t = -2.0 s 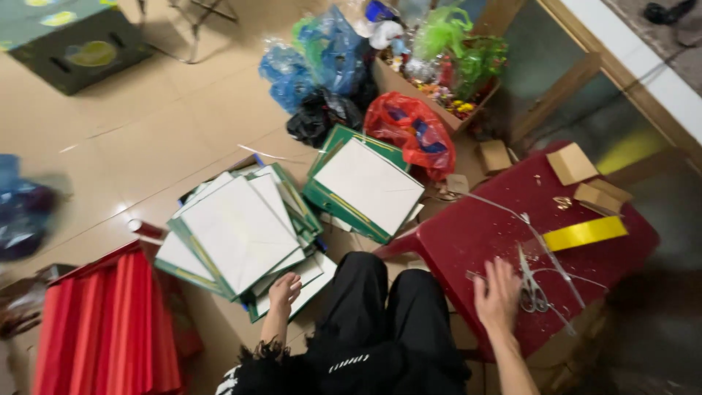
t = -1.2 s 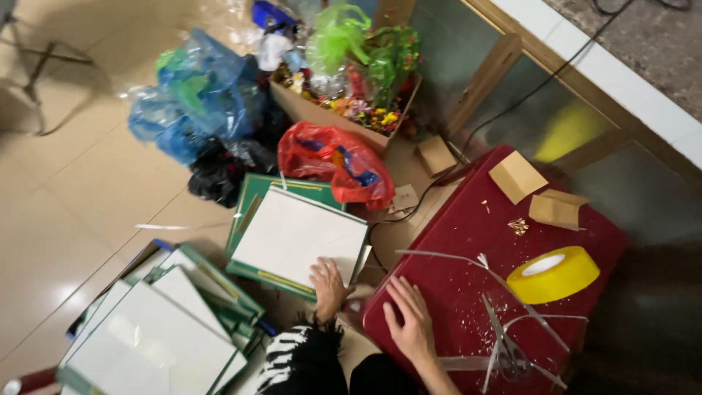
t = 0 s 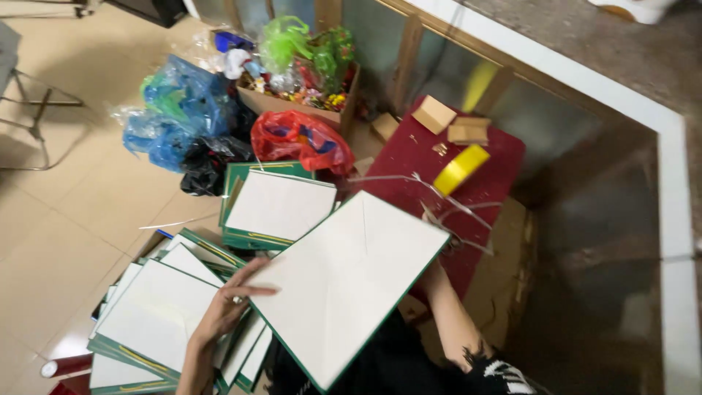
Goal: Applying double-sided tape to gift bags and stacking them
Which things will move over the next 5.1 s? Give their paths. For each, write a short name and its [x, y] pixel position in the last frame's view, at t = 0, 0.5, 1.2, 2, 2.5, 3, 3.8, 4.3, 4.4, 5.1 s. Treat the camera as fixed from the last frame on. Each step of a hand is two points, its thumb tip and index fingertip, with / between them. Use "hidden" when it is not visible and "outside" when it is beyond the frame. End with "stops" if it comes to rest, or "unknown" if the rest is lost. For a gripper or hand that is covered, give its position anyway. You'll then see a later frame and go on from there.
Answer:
green and white gift bag: [346, 283] [346, 300] [345, 284] stops
yellow tape roll: [461, 170] [461, 170] [455, 184] [474, 171] [469, 167] stops
metal scissors: [440, 234] [435, 239] [441, 249] [471, 201] [474, 226] [446, 237] [440, 232] stops
strip of clear tape: hidden hidden hidden hidden hidden hidden [331, 269] [337, 261] [340, 255] [345, 272]
left hand: [240, 314]/[276, 294] [291, 268]/[303, 260] [437, 212]/[432, 205] [391, 227]/[384, 236] [364, 220]/[359, 226] [361, 225]/[357, 231] [322, 247]/[322, 225] [281, 236]/[302, 244] [250, 240]/[298, 241] [305, 290]/[290, 280]
right hand: [412, 225]/[393, 223] [440, 253]/[444, 240] [450, 262]/[444, 245] [472, 213]/[470, 202] [469, 227]/[466, 231] [444, 230]/[436, 254] [361, 280]/[370, 231] [361, 265]/[358, 251] [373, 261]/[371, 251] [390, 261]/[389, 253]

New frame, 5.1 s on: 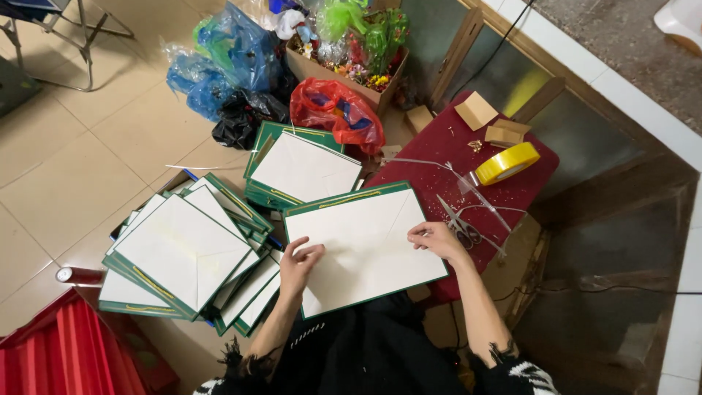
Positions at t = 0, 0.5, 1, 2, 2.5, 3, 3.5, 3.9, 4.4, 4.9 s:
green and white gift bag: [364, 248] [362, 251] [363, 237] [383, 209] [194, 213] [162, 251] stops
green and white gift bag: [305, 170] [305, 170] [305, 170] [305, 170] [305, 170] [305, 170] [300, 160] [302, 169] [332, 119] [354, 246]
left hand: [325, 250]/[310, 239] [326, 255]/[316, 241] [316, 236]/[300, 231] [342, 227]/[324, 210] [217, 263]/[210, 262] [273, 245]/[266, 245] [340, 205]/[333, 191] [347, 215]/[336, 200] [309, 172]/[321, 149] [250, 256]/[271, 253]
right hand: [409, 241]/[409, 234] [402, 244]/[404, 238] [349, 253]/[345, 235] [367, 221]/[367, 204] [399, 220]/[406, 198] [372, 186]/[377, 169] [370, 180]/[372, 167] [371, 175]/[371, 165] [379, 172]/[375, 172] [420, 250]/[420, 243]

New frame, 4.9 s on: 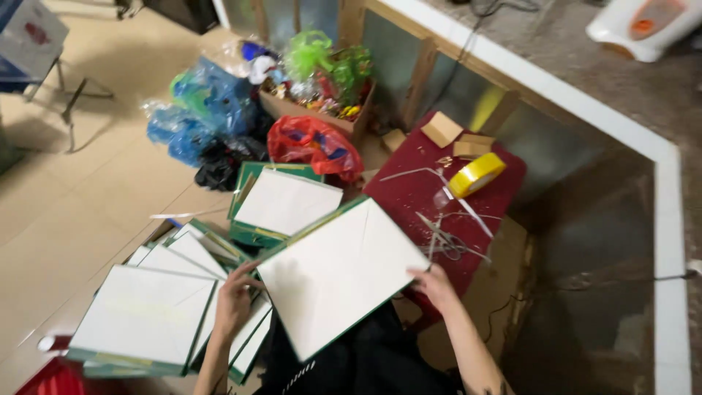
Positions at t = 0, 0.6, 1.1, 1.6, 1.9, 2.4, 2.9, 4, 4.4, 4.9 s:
green and white gift bag: [342, 276] [346, 284] [354, 290] stops
yellow tape roll: [476, 176] [476, 176] [475, 182] [462, 198] [463, 195] [450, 201] [473, 165] [458, 178] stops
metal scissors: [441, 237] [441, 237] [441, 237] [446, 247] [437, 254] [479, 231] [474, 216] [430, 228] [429, 237] [438, 231]
strip of clear tape: hidden hidden hidden hidden hidden hidden hidden hidden [389, 209] [354, 223]
left hand: [242, 298]/[263, 293] [344, 263]/[327, 228] [405, 223]/[389, 213] [434, 209]/[430, 216] [442, 205]/[438, 211] [427, 205]/[421, 210] [362, 214]/[357, 220] [372, 216]/[367, 222] [365, 206]/[364, 207] [347, 192]/[350, 188]
right hand: [410, 272]/[411, 265] [443, 212]/[452, 214] [454, 206]/[449, 214] [455, 250]/[455, 243] [445, 267]/[448, 253] [481, 248]/[483, 236] [474, 224]/[475, 218] [428, 232]/[430, 239] [424, 245]/[426, 237] [418, 236]/[420, 219]

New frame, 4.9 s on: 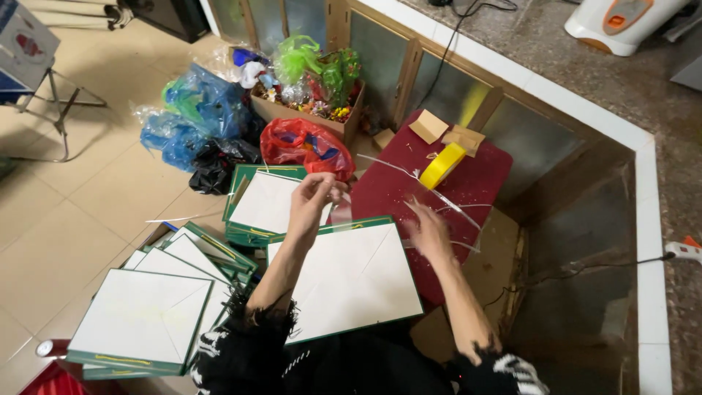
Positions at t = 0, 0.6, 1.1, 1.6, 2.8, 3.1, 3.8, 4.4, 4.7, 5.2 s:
green and white gift bag: [343, 280] [343, 280] [343, 280] [343, 276] [291, 238] [191, 270] [156, 276] stops
green and white gift bag: [272, 204] [272, 204] [272, 204] [272, 204] [272, 204] [272, 204] [272, 204] [272, 190] [266, 160] [342, 251]
strip of clear tape: [341, 208] [341, 241] [337, 274] [338, 280] hidden hidden hidden hidden hidden hidden
left hand: [332, 178]/[336, 174] [304, 228]/[302, 222] [294, 272]/[288, 267] [299, 279]/[284, 270] [252, 268]/[228, 273] [205, 312]/[202, 317] [297, 231]/[292, 220] [325, 223]/[307, 209] [276, 205]/[279, 181] [268, 269]/[288, 267]
right hand: [406, 223]/[407, 206] [373, 256]/[371, 245] [383, 271]/[381, 263] [383, 274]/[384, 265] [319, 267]/[314, 248] [342, 230]/[337, 215] [338, 204]/[339, 197] [332, 202]/[331, 196] [338, 197]/[335, 196] [430, 228]/[420, 228]

